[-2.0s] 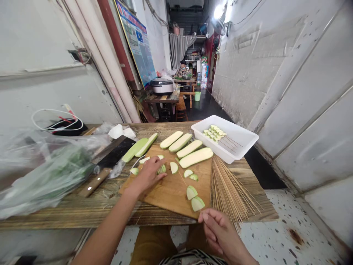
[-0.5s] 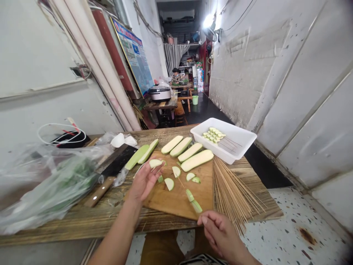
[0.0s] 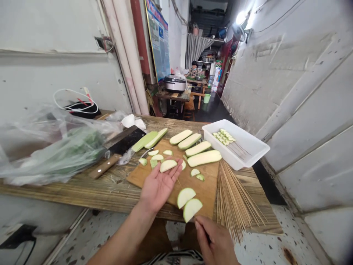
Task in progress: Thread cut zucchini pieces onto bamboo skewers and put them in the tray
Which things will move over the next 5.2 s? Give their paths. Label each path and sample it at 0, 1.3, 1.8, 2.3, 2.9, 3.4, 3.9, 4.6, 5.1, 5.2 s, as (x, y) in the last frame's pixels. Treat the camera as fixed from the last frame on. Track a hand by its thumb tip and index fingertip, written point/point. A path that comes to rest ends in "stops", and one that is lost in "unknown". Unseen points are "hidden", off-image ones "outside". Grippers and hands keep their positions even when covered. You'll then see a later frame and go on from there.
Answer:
bamboo skewer with zucchini slices: (187, 202) (188, 203) (188, 205) (187, 207) (189, 208) (191, 209) stops
half-moon zucchini slice: (168, 166) (173, 168) (172, 170) (174, 172) (176, 174) (179, 177) (178, 179) (182, 181) stops
left hand: (162, 163)/(171, 157) (168, 166)/(175, 160) (167, 166)/(174, 162) (170, 167)/(175, 165) (174, 169)/(178, 167) (176, 172)/(180, 170) (173, 172)/(178, 171) (179, 175)/(183, 174) stops
right hand: (197, 225)/(191, 227) (199, 226)/(192, 229) (198, 230)/(192, 236) (199, 232)/(192, 234) (201, 234)/(194, 234) (203, 235)/(198, 243) stops

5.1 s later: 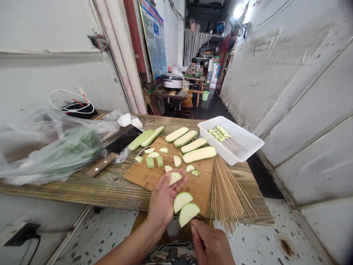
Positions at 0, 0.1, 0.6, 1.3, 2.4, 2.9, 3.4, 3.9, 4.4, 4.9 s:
bamboo skewer with zucchini slices: (184, 205) (184, 205) (184, 205) (185, 203) (196, 192) (188, 195) (184, 198) (185, 197) stops
half-moon zucchini slice: (175, 177) (175, 178) (175, 180) (180, 185) (192, 180) (183, 185) (177, 187) (179, 186) stops
half-moon zucchini slice: (168, 169) (168, 169) (168, 169) (168, 169) (170, 170) (171, 172) (169, 167) (172, 169) (174, 170) (176, 173)
left hand: (173, 172)/(176, 171) (173, 172)/(176, 172) (173, 175)/(177, 174) (178, 179)/(184, 179) (171, 174)/(174, 161) (172, 172)/(170, 169) (165, 167)/(168, 163) (169, 169)/(171, 163) (171, 171)/(173, 165) (174, 172)/(177, 167)
right hand: (194, 228)/(190, 237) (194, 228)/(189, 236) (194, 229)/(188, 232) (194, 227)/(187, 229) (207, 218)/(200, 217) (201, 222)/(193, 225) (196, 222)/(190, 227) (198, 222)/(190, 222) stops

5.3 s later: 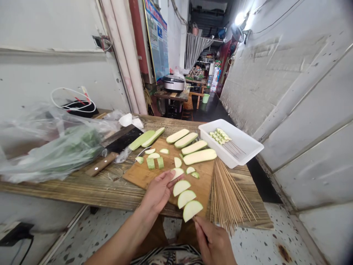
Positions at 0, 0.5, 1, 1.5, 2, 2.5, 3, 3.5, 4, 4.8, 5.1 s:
bamboo skewer with zucchini slices: (186, 199) (186, 199) (186, 200) (187, 202) (187, 202) (187, 201) (188, 201) (188, 200) (187, 200) (235, 137) (226, 135)
half-moon zucchini slice: (181, 188) (180, 188) (180, 189) (180, 191) (182, 191) (182, 190) (182, 190) (182, 189) (182, 189) (230, 131) (223, 132)
half-moon zucchini slice: (177, 173) (174, 170) (173, 169) (174, 171) (175, 172) (177, 173) (178, 176) (180, 176) (180, 177) (228, 127) (222, 129)
left hand: (174, 172)/(176, 170) (171, 169)/(172, 167) (170, 169)/(171, 166) (171, 170)/(172, 166) (173, 170)/(174, 166) (174, 171)/(175, 167) (175, 174)/(177, 170) (178, 174)/(179, 172) (178, 173)/(179, 172) (157, 176)/(156, 172) unknown
right hand: (199, 227)/(190, 223) (200, 227)/(190, 220) (200, 229)/(190, 220) (200, 230)/(191, 223) (200, 230)/(191, 223) (199, 229)/(191, 227) (199, 229)/(191, 228) (200, 227)/(192, 227) (199, 226)/(191, 226) (237, 151)/(238, 151) (221, 145)/(223, 142)

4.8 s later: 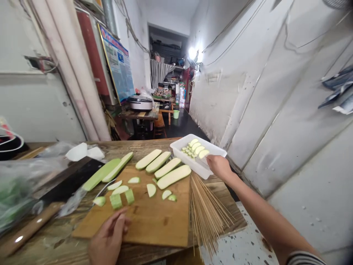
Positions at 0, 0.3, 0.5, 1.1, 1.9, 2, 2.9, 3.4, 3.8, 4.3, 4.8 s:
thin bamboo skewer: hidden hidden hidden hidden (207, 193) (203, 196) (186, 226) (185, 232) (182, 235) (180, 236) (178, 230)
right hand: (205, 162)/(206, 162) (193, 159)/(194, 156) (195, 156)/(196, 153) (215, 197)/(216, 193) (218, 202)/(219, 205) (213, 208)/(214, 211) (198, 240)/(198, 246) (201, 249)/(200, 255) (198, 250)/(197, 256) (195, 253)/(194, 259) (193, 248)/(188, 246)

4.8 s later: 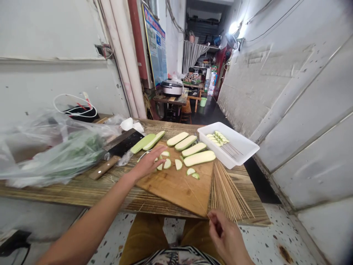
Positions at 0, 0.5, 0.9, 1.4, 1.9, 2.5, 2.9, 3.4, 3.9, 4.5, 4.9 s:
thin bamboo skewer: (200, 202) (180, 196) (179, 197) (179, 199) (179, 198) (180, 189) (182, 188) stops
half-moon zucchini slice: (157, 159) (167, 167) (164, 172) (165, 172) (166, 172) (173, 164) (175, 166) (178, 167) (178, 170) stops
left hand: (165, 161)/(167, 148) (160, 164)/(170, 158) (161, 168)/(169, 162) (162, 169)/(171, 162) (163, 168)/(171, 163) (173, 160)/(177, 158) (175, 161)/(179, 160) (177, 162)/(181, 162) (178, 165)/(183, 163) (178, 166)/(182, 164) (179, 168)/(184, 166)
right hand: (212, 221)/(208, 218) (190, 216)/(183, 205) (190, 223)/(182, 207) (191, 224)/(182, 207) (191, 222)/(182, 206) (184, 198)/(177, 189) (185, 197)/(178, 189) (185, 195)/(177, 189) (184, 196)/(176, 189) (184, 195)/(176, 187) (185, 194)/(176, 190)

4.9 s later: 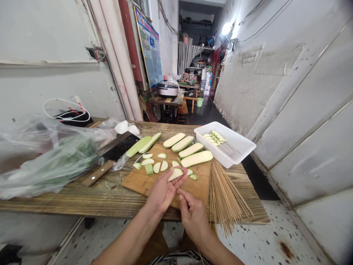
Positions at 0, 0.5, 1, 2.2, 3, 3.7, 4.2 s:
thin bamboo skewer: (180, 192) (182, 194) (189, 199) (198, 194) (190, 195) (192, 196) (188, 197)
half-moon zucchini slice: (175, 174) (176, 175) (186, 186) (197, 189) (191, 196) (192, 196) (188, 196)
half-moon zucchini slice: (164, 166) (164, 166) (164, 166) (165, 166) (169, 161) (166, 156) (163, 164)
left hand: (176, 170)/(181, 168) (176, 171)/(180, 170) (186, 181)/(192, 181) (163, 169)/(166, 162) (169, 165)/(174, 155) (165, 153)/(164, 155) (166, 159)/(167, 158)
right hand: (182, 196)/(174, 193) (185, 202)/(179, 204) (190, 200)/(184, 204) (201, 194)/(196, 203) (191, 205)/(187, 207) (192, 205)/(188, 209) (191, 208)/(184, 208)

